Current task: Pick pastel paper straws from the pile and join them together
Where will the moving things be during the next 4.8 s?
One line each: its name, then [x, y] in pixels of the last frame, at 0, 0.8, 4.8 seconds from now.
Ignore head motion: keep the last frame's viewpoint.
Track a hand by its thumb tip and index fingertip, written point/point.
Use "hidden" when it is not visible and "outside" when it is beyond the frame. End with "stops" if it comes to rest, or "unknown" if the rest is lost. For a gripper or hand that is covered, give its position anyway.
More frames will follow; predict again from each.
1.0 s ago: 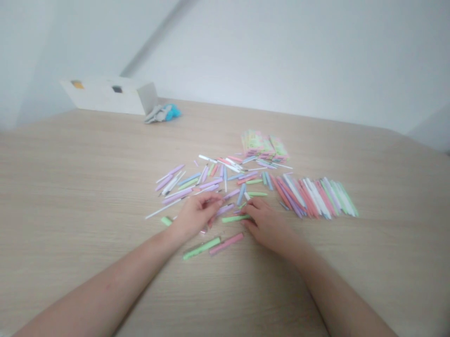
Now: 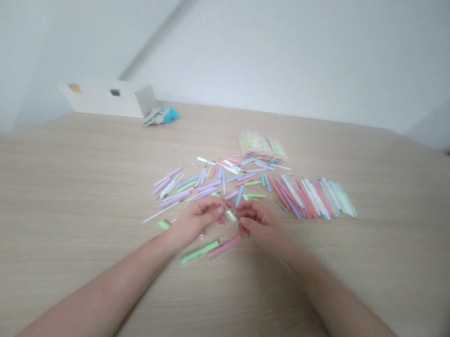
green pen barrel tube: [231, 214] [235, 218] [222, 210]
left hand: [226, 210]/[229, 210] [230, 213]/[231, 214] [223, 200]/[219, 204]
right hand: [239, 221]/[237, 213] [243, 222]/[240, 213] [231, 206]/[226, 205]

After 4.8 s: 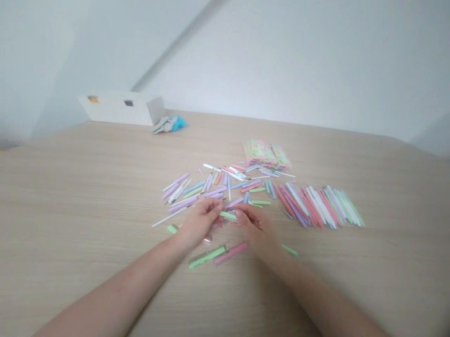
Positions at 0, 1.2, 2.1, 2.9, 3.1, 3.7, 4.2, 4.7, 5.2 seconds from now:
green pen barrel tube: [229, 216] [239, 212] [237, 216] [236, 209] [236, 219] [239, 213] [241, 223] [254, 245] [254, 252]
left hand: [229, 207]/[225, 211] [224, 212]/[226, 215] [237, 224]/[236, 230] unknown
right hand: [238, 213]/[232, 211] [246, 214]/[244, 209] [242, 220]/[237, 212] [241, 218]/[236, 216] [239, 222]/[232, 216] [250, 200]/[247, 200] [231, 173]/[223, 173] [257, 167]/[249, 165] [264, 184]/[251, 177]

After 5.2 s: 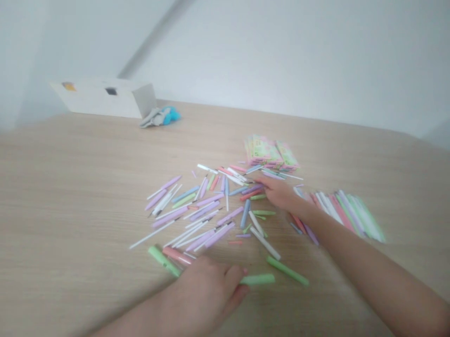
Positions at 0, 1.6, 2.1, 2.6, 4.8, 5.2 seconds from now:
green pen barrel tube: [256, 279] [275, 325] outside outside [225, 238] [221, 232]
small thin green pen insert: hidden [263, 186] [244, 235] hidden [256, 261] [249, 265]
left hand: [242, 288]/[243, 283] [259, 333]/[243, 326] outside outside [238, 252]/[237, 250] [232, 245]/[231, 242]
right hand: [267, 189]/[252, 180] [264, 189]/[256, 184] [241, 243]/[233, 238] [230, 239]/[227, 236] [251, 256]/[245, 251] [245, 258]/[242, 243]

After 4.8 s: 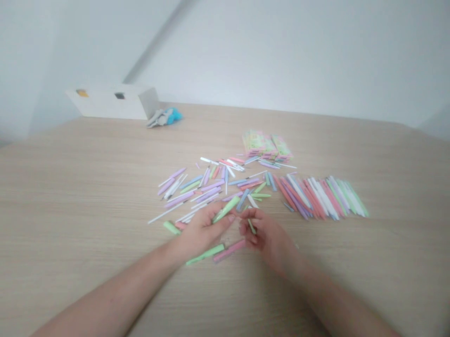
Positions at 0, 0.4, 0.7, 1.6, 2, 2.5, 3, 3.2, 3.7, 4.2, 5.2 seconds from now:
green pen barrel tube: [226, 209] [223, 204] [223, 204] [229, 211] [231, 215] [229, 212] [231, 214] [230, 211] [228, 209] [229, 212] [247, 216]
small thin green pen insert: [252, 226] [246, 228] [242, 226] [244, 221] [244, 223] [245, 221] [242, 222] [242, 221] [241, 222] [250, 213] hidden
right hand: [247, 222]/[244, 220] [243, 223]/[241, 214] [242, 227]/[241, 224] [247, 225]/[242, 223] [248, 226]/[239, 221] [251, 224]/[242, 221] [247, 223]/[241, 220] [250, 221]/[240, 219] [246, 224]/[238, 221] [258, 214]/[253, 212] [263, 207]/[259, 206]

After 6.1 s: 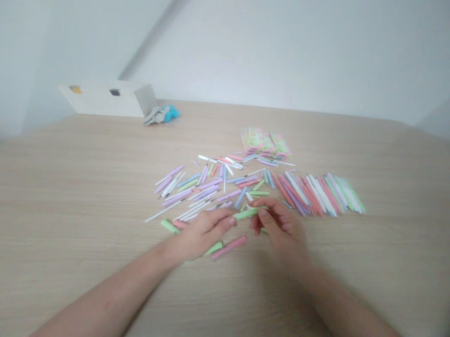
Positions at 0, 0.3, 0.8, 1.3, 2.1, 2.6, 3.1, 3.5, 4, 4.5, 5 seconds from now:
thin white pen refill: [224, 179] [224, 179] [224, 179] [224, 179] [224, 179] [224, 179] [233, 188] [243, 197] [263, 201] [273, 198] [274, 197]
left hand: [236, 220]/[238, 229] [229, 212]/[229, 225] [233, 216]/[231, 229] [233, 218]/[232, 229] [236, 225]/[229, 235] [235, 222]/[226, 235] [236, 223]/[224, 236] [233, 221]/[224, 234] [232, 218]/[220, 231] [232, 220]/[220, 233] [233, 222]/[220, 234]
right hand: [261, 209]/[255, 207] [269, 205]/[265, 202] [259, 209]/[254, 207] [257, 210]/[247, 207] [258, 202]/[249, 200] [225, 182]/[230, 184] unknown

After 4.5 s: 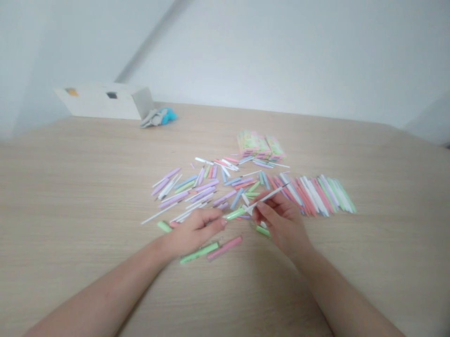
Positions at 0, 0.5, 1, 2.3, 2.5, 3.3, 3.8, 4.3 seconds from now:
left hand: [227, 221]/[216, 234] [227, 223]/[216, 235] [228, 223]/[217, 236] [229, 225]/[229, 235] [229, 224]/[225, 237] [228, 225]/[219, 240] stops
right hand: [259, 203]/[257, 202] [259, 204]/[257, 203] [260, 205]/[258, 203] [252, 215]/[250, 210] [265, 204]/[256, 201] [261, 202]/[261, 206] [261, 201]/[258, 205] [258, 203]/[253, 207]

